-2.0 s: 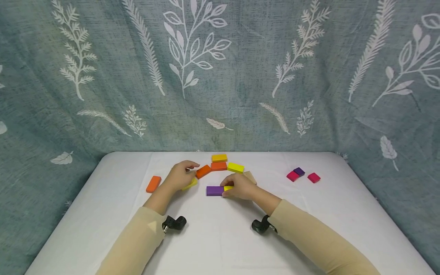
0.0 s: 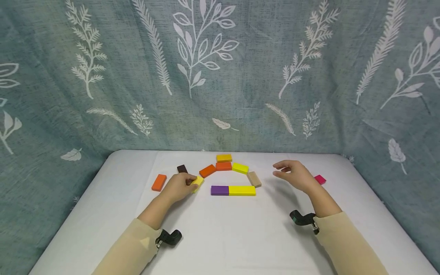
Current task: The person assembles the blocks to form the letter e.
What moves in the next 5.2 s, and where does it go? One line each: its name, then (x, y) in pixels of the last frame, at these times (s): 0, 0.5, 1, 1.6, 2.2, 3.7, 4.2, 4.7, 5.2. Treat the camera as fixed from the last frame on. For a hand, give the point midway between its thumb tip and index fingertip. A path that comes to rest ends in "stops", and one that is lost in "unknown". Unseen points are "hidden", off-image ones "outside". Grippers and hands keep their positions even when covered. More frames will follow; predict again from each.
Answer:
small pink square block: (298, 178) (298, 178) (297, 177) (295, 179) (294, 180) (225, 182) (210, 185) (207, 187) (207, 189)
right hand: (276, 169) (296, 172) (299, 175) (296, 177) (295, 178) (229, 180) (214, 183) (212, 185) (211, 187)

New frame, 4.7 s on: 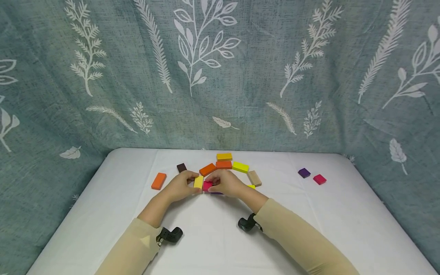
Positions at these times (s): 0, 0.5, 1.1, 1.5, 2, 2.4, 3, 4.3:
left hand: (206, 181) (206, 181) (206, 182) (206, 182) (206, 181) (206, 181) (206, 181) (193, 166)

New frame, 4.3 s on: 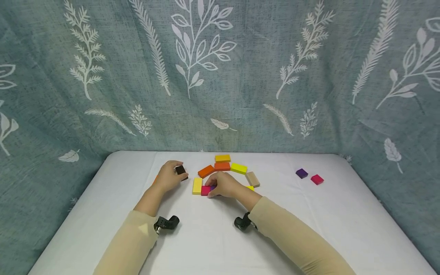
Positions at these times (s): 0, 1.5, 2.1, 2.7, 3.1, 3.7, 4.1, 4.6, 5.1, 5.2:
dark brown block: (181, 171) (182, 195) (189, 204) (196, 204) stops
left hand: (191, 167) (191, 192) (199, 201) (203, 201) (203, 200) (204, 199) (202, 196) (179, 179) (169, 174) (168, 176)

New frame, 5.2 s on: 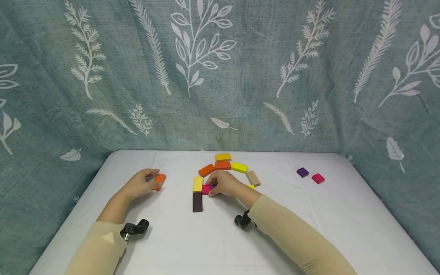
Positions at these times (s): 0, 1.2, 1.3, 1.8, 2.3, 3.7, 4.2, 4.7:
orange rectangular block: (159, 181) (166, 197) (168, 201) (179, 211) (188, 217) (202, 222) stops
left hand: (168, 175) (176, 195) (179, 199) (190, 209) (198, 215) (208, 220) stops

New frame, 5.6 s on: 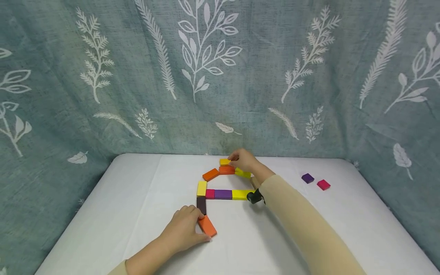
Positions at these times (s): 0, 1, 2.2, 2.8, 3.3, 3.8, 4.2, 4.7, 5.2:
golden yellow block: (225, 162) (227, 162) (236, 169) (234, 206) (232, 227) (233, 230) (231, 234) (227, 238) (226, 239)
right hand: (233, 161) (237, 160) (245, 169) (245, 202) (243, 221) (242, 225) (238, 230) (235, 237) (234, 237)

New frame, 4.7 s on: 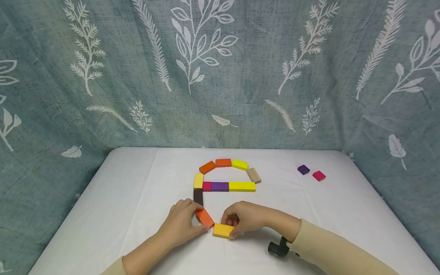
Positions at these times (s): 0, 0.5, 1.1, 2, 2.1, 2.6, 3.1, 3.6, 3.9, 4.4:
left hand: (212, 216) (211, 215) (212, 216) (213, 215) (213, 215) (214, 215) (225, 223) (228, 228) stops
right hand: (231, 229) (231, 230) (231, 230) (231, 230) (231, 230) (232, 228) (244, 208) (267, 186) (282, 173) (301, 162)

